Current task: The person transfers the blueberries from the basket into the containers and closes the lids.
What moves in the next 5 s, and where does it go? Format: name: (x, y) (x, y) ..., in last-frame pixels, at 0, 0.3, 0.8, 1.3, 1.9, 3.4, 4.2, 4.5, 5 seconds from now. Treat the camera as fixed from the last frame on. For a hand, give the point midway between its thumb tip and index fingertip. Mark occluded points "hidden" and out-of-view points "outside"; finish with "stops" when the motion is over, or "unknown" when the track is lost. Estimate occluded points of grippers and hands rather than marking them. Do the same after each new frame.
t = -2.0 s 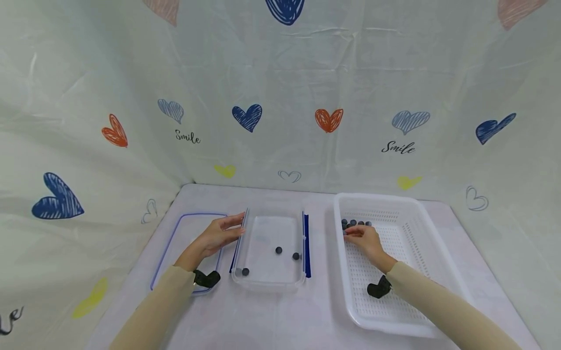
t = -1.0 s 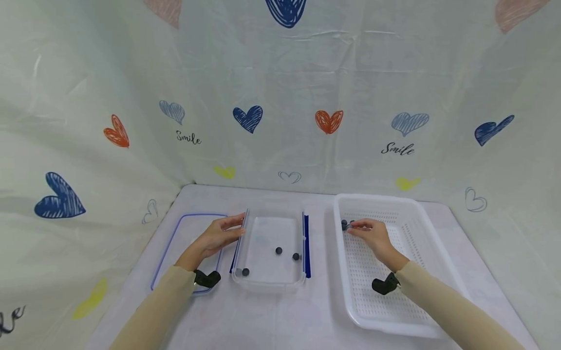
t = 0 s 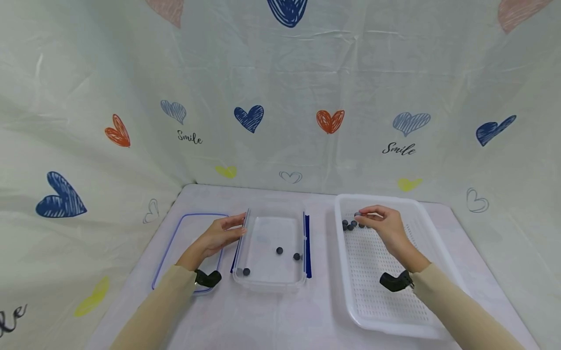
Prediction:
blueberry: (357, 214) (354, 213) (339, 213) (323, 215) (301, 224) (288, 266) stops
right hand: (356, 217) (354, 215) (339, 216) (322, 218) (300, 226) (293, 239) (319, 221) (332, 217) (351, 214)

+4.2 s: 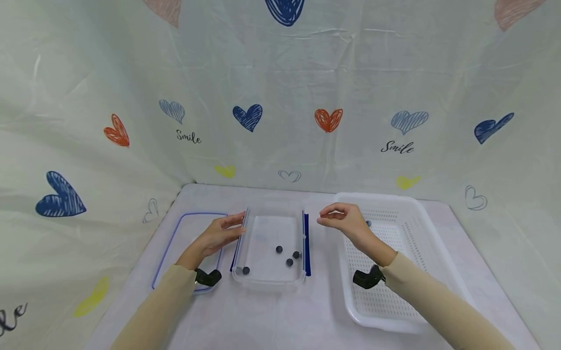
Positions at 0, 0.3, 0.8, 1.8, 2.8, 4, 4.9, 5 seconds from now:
blueberry: (368, 224) (368, 224) (368, 224) (368, 224) (368, 224) (369, 220) (368, 210) (367, 209)
right hand: (318, 219) (331, 216) (349, 213) (370, 213) (370, 221) (370, 220) (369, 210) (369, 210)

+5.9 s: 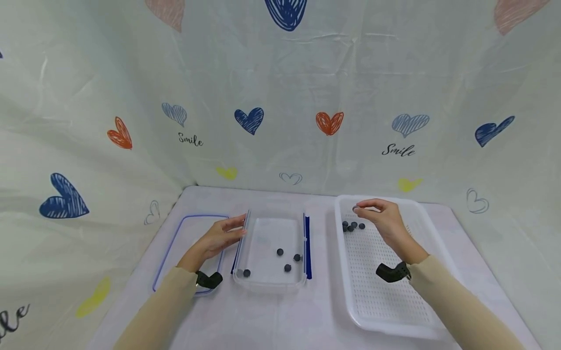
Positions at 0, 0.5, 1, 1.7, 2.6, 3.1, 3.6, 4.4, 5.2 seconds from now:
blueberry: (354, 209) (342, 210) (331, 213) (306, 220) (284, 264) stops
right hand: (355, 208) (341, 211) (330, 214) (306, 222) (297, 225) (311, 217) (328, 212) (352, 211) (362, 214)

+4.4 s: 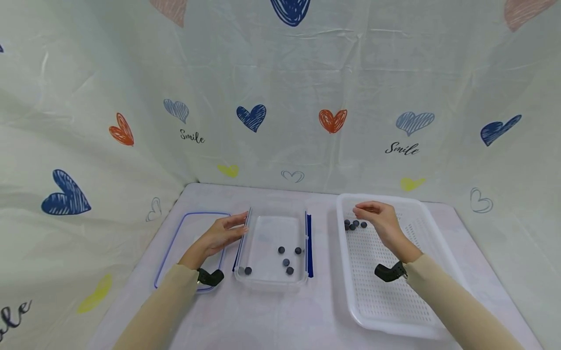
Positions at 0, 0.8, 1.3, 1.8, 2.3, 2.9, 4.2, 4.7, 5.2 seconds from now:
blueberry: (364, 225) (364, 225) (364, 225) (364, 225) (363, 224) (364, 224) (366, 221) (363, 217) (357, 214)
right hand: (354, 210) (364, 212) (368, 217) (367, 223) (364, 226) (363, 226) (367, 221) (363, 217) (357, 213)

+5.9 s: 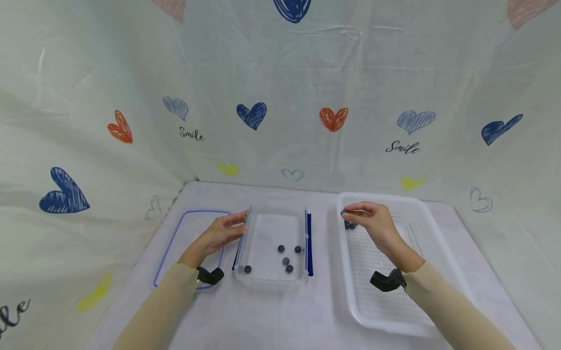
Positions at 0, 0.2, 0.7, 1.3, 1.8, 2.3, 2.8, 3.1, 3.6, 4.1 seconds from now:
blueberry: (343, 212) (337, 214) (319, 222) (296, 230) (285, 234) (255, 284) stops
right hand: (342, 214) (336, 216) (319, 222) (299, 229) (287, 235) (289, 231) (312, 218) (328, 212) (345, 209) (355, 213)

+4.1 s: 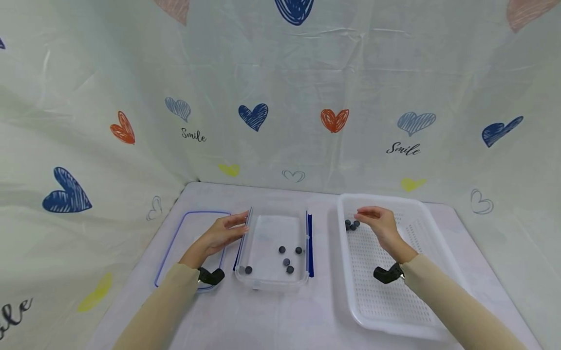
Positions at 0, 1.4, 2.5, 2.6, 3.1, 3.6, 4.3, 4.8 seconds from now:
blueberry: (357, 224) (357, 222) (361, 216) (361, 215) (361, 209) (349, 206) (320, 211) (300, 222)
right hand: (356, 214) (359, 222) (361, 215) (362, 214) (363, 209) (349, 204) (318, 210) (298, 221)

